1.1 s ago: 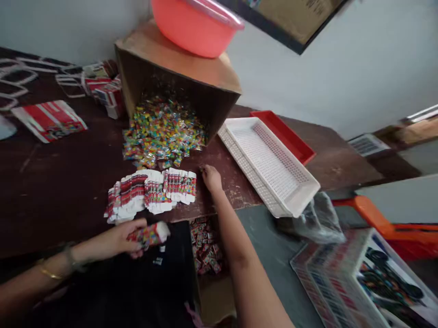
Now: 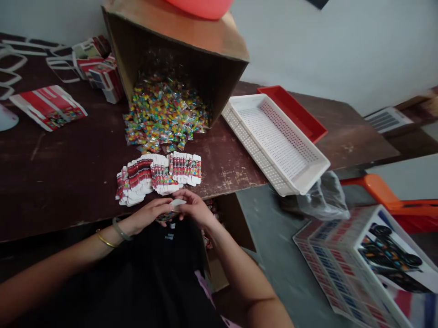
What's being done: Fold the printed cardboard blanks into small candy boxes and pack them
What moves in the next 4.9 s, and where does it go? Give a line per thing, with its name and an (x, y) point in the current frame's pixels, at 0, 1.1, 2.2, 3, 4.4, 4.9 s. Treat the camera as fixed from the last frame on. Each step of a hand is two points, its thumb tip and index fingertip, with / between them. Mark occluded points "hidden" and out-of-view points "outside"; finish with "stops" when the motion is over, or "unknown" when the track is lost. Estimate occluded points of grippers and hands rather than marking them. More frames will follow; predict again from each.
small printed candy box: hidden (194, 169) (164, 220) (177, 251) (159, 220) (169, 205)
clear-wrapped colorful candy packet: hidden hidden hidden hidden (202, 129) (180, 192)
left hand: (176, 206)/(181, 205) (178, 206)/(185, 204) (174, 226)/(172, 227) (176, 248)/(179, 245) (161, 216)/(169, 202) (174, 208)/(177, 190)
right hand: (175, 209)/(173, 197) (194, 181)/(192, 166) (167, 218)/(167, 219) (182, 241)/(177, 234) (201, 135)/(199, 130) (185, 191)/(186, 186)

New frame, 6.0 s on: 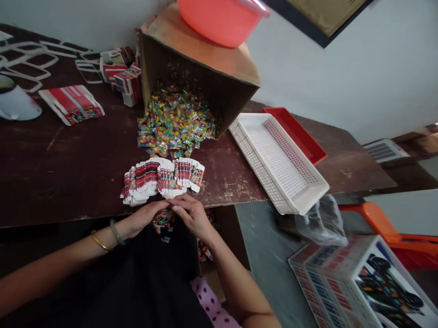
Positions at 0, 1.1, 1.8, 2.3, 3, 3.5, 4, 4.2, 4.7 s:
small printed candy box: hidden (192, 174) (170, 226) (165, 241) (159, 263) (165, 227) (169, 197) (172, 193) (178, 206)
clear-wrapped colorful candy packet: hidden hidden hidden hidden hidden hidden hidden (213, 143) (210, 191)
left hand: (170, 202)/(178, 208) (175, 199)/(184, 201) (183, 231)/(181, 227) (185, 235)/(186, 229) (160, 258)/(174, 242) unknown
right hand: (173, 205)/(167, 202) (196, 196)/(190, 190) (178, 219)/(178, 221) unknown

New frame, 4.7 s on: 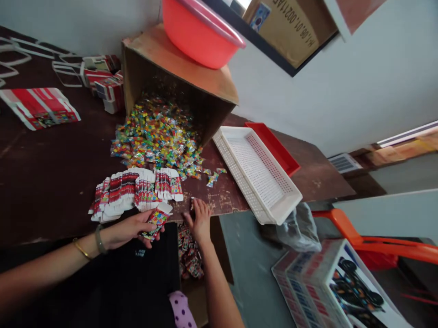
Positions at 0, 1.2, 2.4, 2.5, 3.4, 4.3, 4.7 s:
small printed candy box: (155, 222) (145, 236) (168, 242) hidden hidden hidden hidden
small printed candy box: hidden hidden hidden hidden (153, 222) (149, 228) (157, 246)
left hand: (159, 226)/(166, 215) (149, 224)/(156, 229) (156, 244)/(170, 221) (159, 238)/(172, 221) (165, 221)/(164, 217) (164, 223)/(162, 219) (158, 247)/(160, 222)
right hand: (189, 212)/(193, 200) (158, 233)/(156, 225) (177, 235)/(169, 230) (184, 229)/(180, 222) (156, 212)/(159, 209) (161, 216)/(162, 210) (172, 238)/(165, 238)

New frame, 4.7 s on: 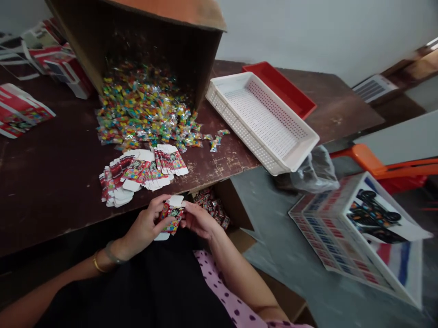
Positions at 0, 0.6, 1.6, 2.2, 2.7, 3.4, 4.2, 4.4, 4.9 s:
small printed candy box: (171, 217) (169, 243) (167, 250) (165, 216) (165, 200) (161, 209) (161, 209) (162, 212) hidden
clear-wrapped colorful candy packet: hidden hidden hidden (208, 140) (186, 199) hidden hidden hidden hidden
left hand: (173, 217)/(169, 196) (171, 228)/(173, 230) (170, 245)/(180, 225) (162, 213)/(168, 199) (166, 205)/(170, 193) (158, 194)/(171, 203) (164, 197)/(172, 201) (166, 206)/(174, 199) (157, 195)/(163, 191)
right hand: (183, 207)/(178, 208) (174, 227)/(167, 223) (172, 247)/(164, 240) (198, 149)/(195, 147) (189, 198)/(185, 192) (173, 199)/(166, 193) (167, 198)/(159, 195) (165, 199)/(162, 196) (180, 196)/(177, 187)

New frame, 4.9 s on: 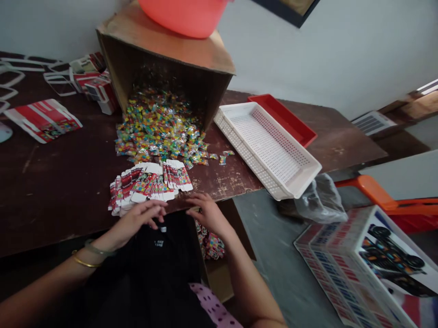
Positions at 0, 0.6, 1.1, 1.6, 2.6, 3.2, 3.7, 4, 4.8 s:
small printed candy box: hidden hidden hidden hidden (164, 226) (162, 269) (155, 269) (143, 267) (176, 212)
clear-wrapped colorful candy packet: (223, 159) (223, 159) (223, 159) (223, 159) (223, 159) (223, 159) (223, 159) (223, 159) (189, 196)
left hand: (162, 208)/(168, 204) (142, 196)/(145, 192) (139, 191)/(152, 190) (144, 187)/(153, 184) (161, 222)/(161, 207) (164, 255)/(175, 241) (162, 269)/(176, 240) (139, 270)/(153, 260) (180, 221)/(183, 213)
right hand: (184, 211)/(181, 202) (140, 206)/(132, 201) (152, 192)/(149, 193) (160, 183)/(158, 178) (174, 215)/(176, 213) (166, 255)/(163, 258) (161, 271)/(153, 255) (211, 177)/(211, 169) (192, 198)/(190, 197)

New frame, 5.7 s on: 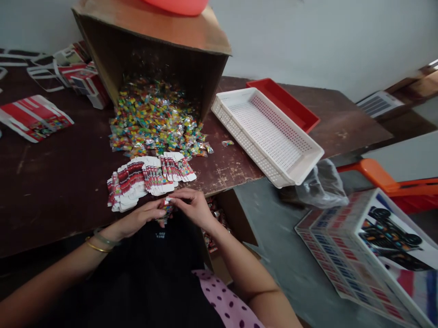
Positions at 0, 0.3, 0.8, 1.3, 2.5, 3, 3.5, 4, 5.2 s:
small printed candy box: hidden hidden (185, 168) (159, 216) (165, 259) (164, 257) (165, 231) (166, 209) (154, 216)
clear-wrapped colorful candy packet: (228, 143) (228, 143) (228, 143) (228, 143) (228, 143) (228, 143) (219, 157) (173, 193) hidden
left hand: (168, 208)/(176, 205) (174, 212)/(182, 204) (167, 204)/(174, 201) (176, 216)/(174, 212) (171, 243)/(177, 234) (173, 252)/(180, 237) unknown
right hand: (170, 201)/(165, 199) (178, 209)/(173, 202) (190, 175)/(185, 176) (166, 211)/(166, 206) (170, 244)/(164, 244) (171, 252)/(163, 246) (211, 166)/(216, 157) (173, 195)/(172, 188) (160, 210)/(152, 204)

